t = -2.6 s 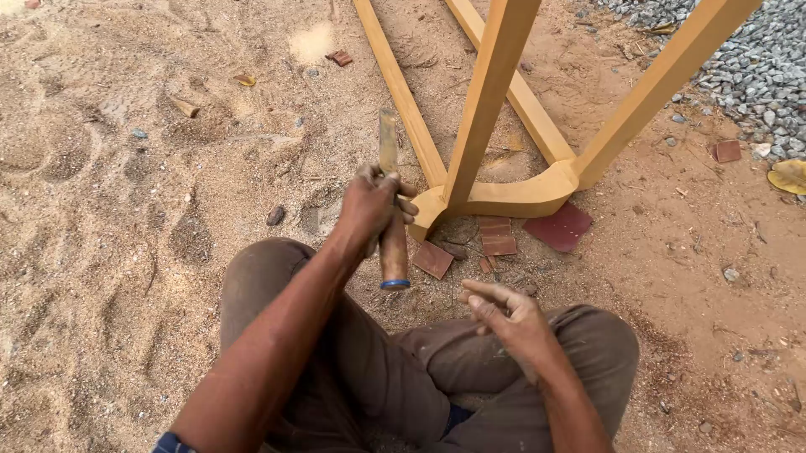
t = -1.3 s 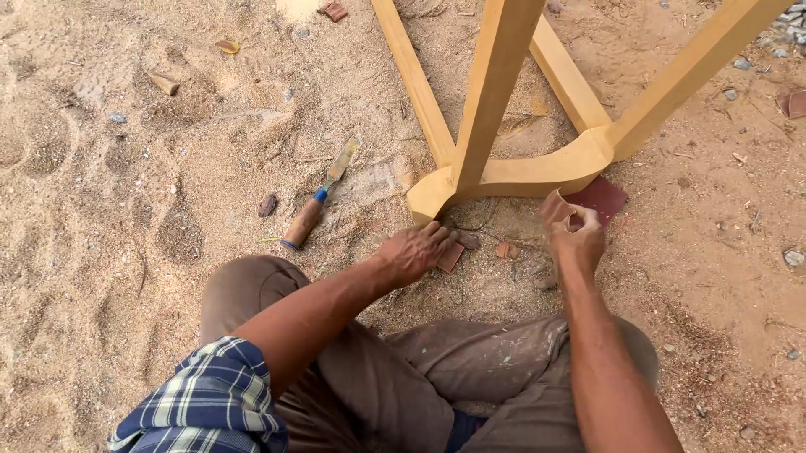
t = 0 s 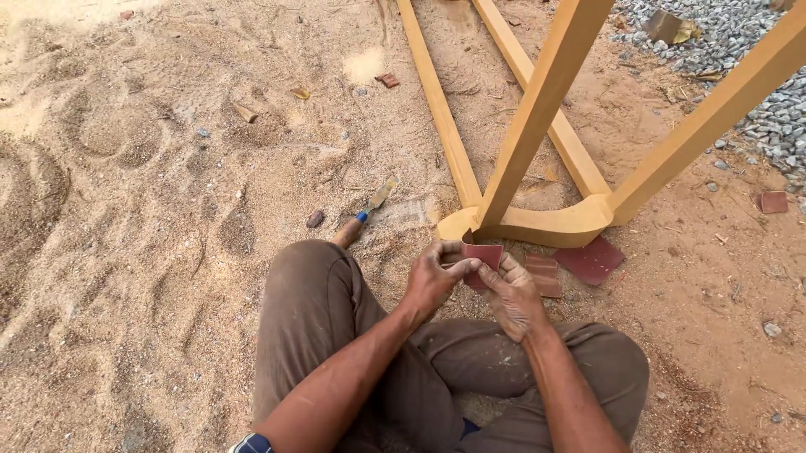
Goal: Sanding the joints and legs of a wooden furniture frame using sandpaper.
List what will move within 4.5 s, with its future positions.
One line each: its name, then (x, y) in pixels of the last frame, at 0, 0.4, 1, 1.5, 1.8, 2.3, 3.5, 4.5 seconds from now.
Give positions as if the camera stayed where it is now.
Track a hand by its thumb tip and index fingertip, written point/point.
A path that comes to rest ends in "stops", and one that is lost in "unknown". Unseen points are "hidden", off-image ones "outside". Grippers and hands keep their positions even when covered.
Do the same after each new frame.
small folded maroon sandpaper: (481, 259) (470, 241) (473, 235) (479, 279) (475, 271) (457, 271) (462, 239) (457, 227)
left hand: (472, 263)/(462, 246) (461, 234)/(461, 229) (457, 238)/(452, 244) (468, 266)/(461, 272) (464, 249)/(459, 255) (461, 243)/(449, 253) (449, 241)/(447, 236) (441, 243)/(436, 219)
right hand: (482, 266)/(479, 249) (477, 241)/(477, 225) (482, 213)/(481, 214) (487, 256)/(485, 255) (486, 253)/(486, 251) (444, 281)/(448, 244) (472, 256)/(463, 225) (469, 240)/(465, 214)

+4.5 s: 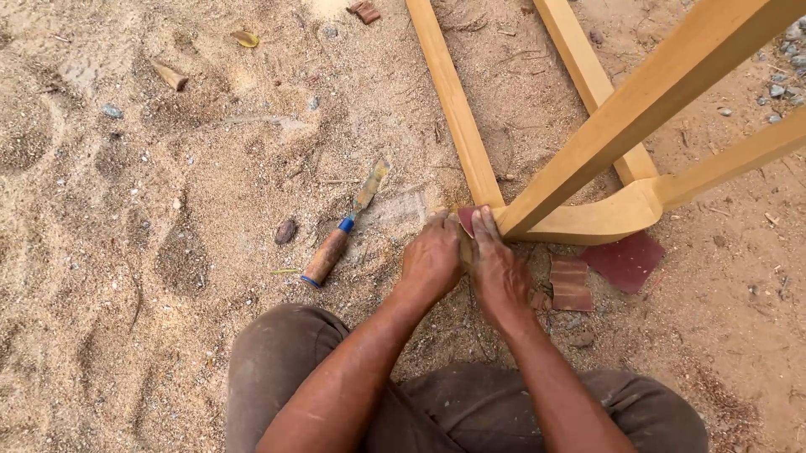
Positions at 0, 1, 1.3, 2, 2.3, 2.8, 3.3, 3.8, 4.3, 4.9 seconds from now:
small folded maroon sandpaper: (470, 220) (477, 244) (477, 237) (471, 224) (474, 207) (481, 243) (474, 208) (471, 214) (474, 250) (470, 208)
left hand: (454, 250)/(446, 216) (461, 267)/(463, 220) (459, 263)/(462, 220) (458, 266)/(459, 217) (459, 267)/(460, 226) (461, 264)/(458, 219) (462, 266)/(460, 222) (462, 266)/(460, 225) (463, 268)/(460, 214) (462, 268)/(451, 203)
right hand: (489, 246)/(483, 211) (483, 269)/(487, 241) (487, 266)/(489, 228) (481, 250)/(484, 221) (481, 230)/(483, 205) (492, 269)/(494, 237) (479, 229)/(484, 206) (479, 235)/(481, 211) (484, 277)/(483, 244) (477, 229)/(478, 203)

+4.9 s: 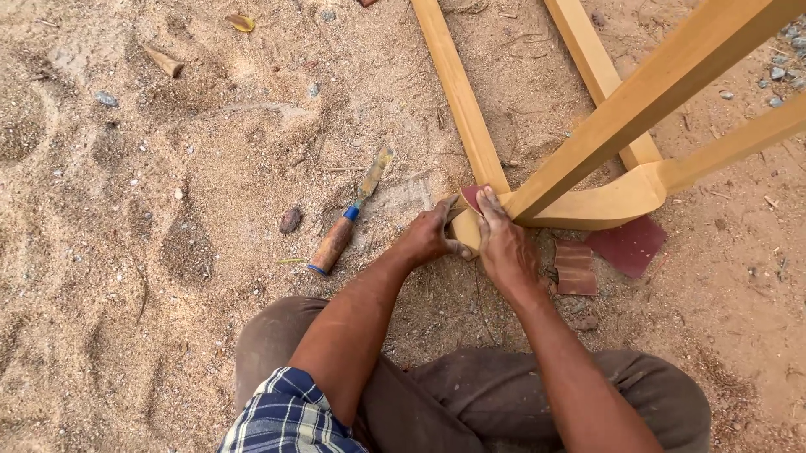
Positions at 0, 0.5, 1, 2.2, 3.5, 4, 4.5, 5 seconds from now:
small folded maroon sandpaper: (475, 198) (477, 240) (468, 226) (439, 212) (475, 242) (462, 245) (472, 219) (469, 216)
left hand: (467, 259)/(455, 193) (469, 258)/(455, 190) (475, 259)/(448, 190) (460, 243)/(458, 210) (452, 210)/(456, 203) (460, 232)/(459, 205) (462, 238)/(457, 205) (465, 235)/(466, 213)
right hand: (482, 219)/(483, 193) (488, 267)/(487, 235) (480, 250)/(478, 223) (445, 231)/(445, 205) (515, 271)/(491, 237) (471, 268)/(457, 235) (491, 237)/(473, 210) (485, 234)/(467, 207)

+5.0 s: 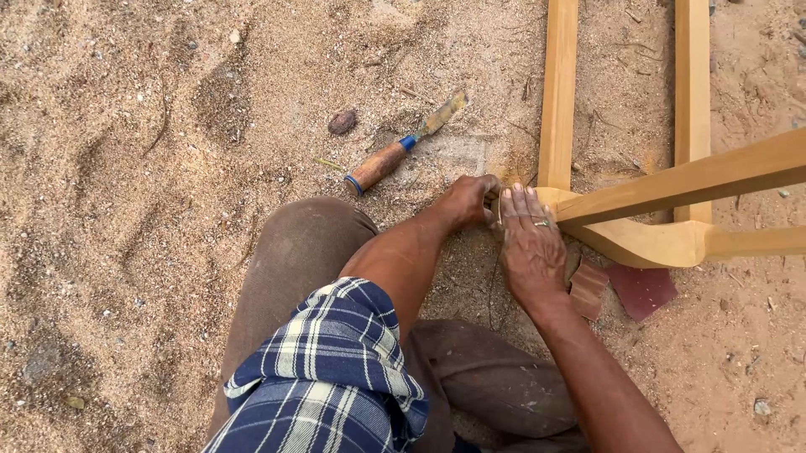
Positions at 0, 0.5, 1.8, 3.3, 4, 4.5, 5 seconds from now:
small folded maroon sandpaper: (510, 204) (511, 230) (512, 228) (516, 232) (505, 216) (511, 232) (509, 214)
right hand: (517, 227)/(512, 195) (522, 258)/(513, 217) (522, 263)/(514, 215) (522, 261)/(516, 223) (513, 243)/(503, 207) (519, 268)/(511, 224) (511, 244)/(511, 204)

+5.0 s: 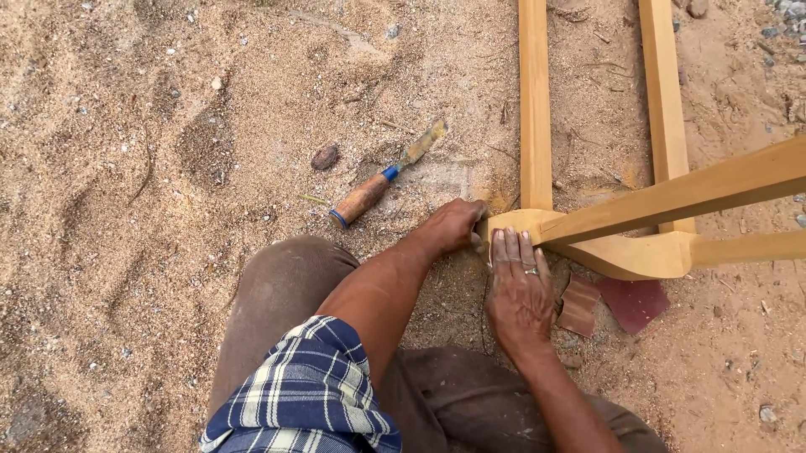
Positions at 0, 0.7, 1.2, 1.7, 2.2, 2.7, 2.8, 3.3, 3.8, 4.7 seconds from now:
small folded maroon sandpaper: (501, 244) (505, 253) (501, 251) (512, 228) (512, 224) (512, 252) (511, 267) (518, 239) (506, 220) (496, 244)
left hand: (483, 245)/(485, 222) (486, 230)/(486, 231) (481, 242)/(482, 230) (482, 239)/(483, 235) (477, 238)/(481, 235) (482, 236)/(484, 231) (482, 239)/(485, 235) (485, 237)/(484, 238) (485, 212)/(481, 240) (474, 230)/(480, 215)
right hand: (504, 274)/(502, 234) (496, 278)/(510, 240) (492, 277)/(507, 237) (506, 252)/(518, 214) (509, 244)/(520, 210) (504, 280)/(516, 242) (501, 296)/(514, 255) (516, 263)/(524, 228) (502, 242)/(509, 209) (498, 274)/(499, 234)

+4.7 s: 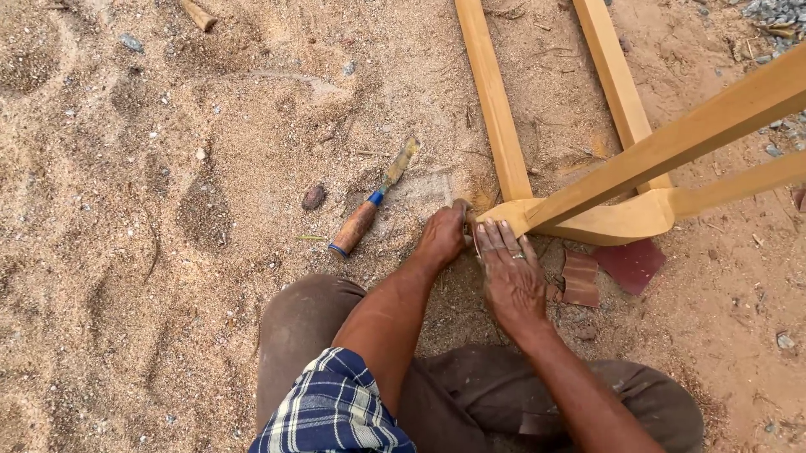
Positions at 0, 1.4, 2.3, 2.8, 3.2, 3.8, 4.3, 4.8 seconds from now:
small folded maroon sandpaper: (485, 237) (499, 238) (495, 214) (494, 206) (570, 259) (601, 244) stops
left hand: (462, 229)/(464, 214) (467, 230)/(469, 199) (461, 229)/(466, 200) (466, 222)/(470, 206) (501, 244)/(499, 212) (521, 276)/(515, 212) (518, 226)/(511, 166) (541, 247)/(529, 201)
right hand: (494, 264)/(485, 227) (504, 263)/(498, 227) (499, 239)/(496, 203) (490, 222)/(494, 193) (572, 267)/(564, 253) (624, 248)/(601, 241) (626, 251)/(604, 241) (629, 248)/(607, 239)

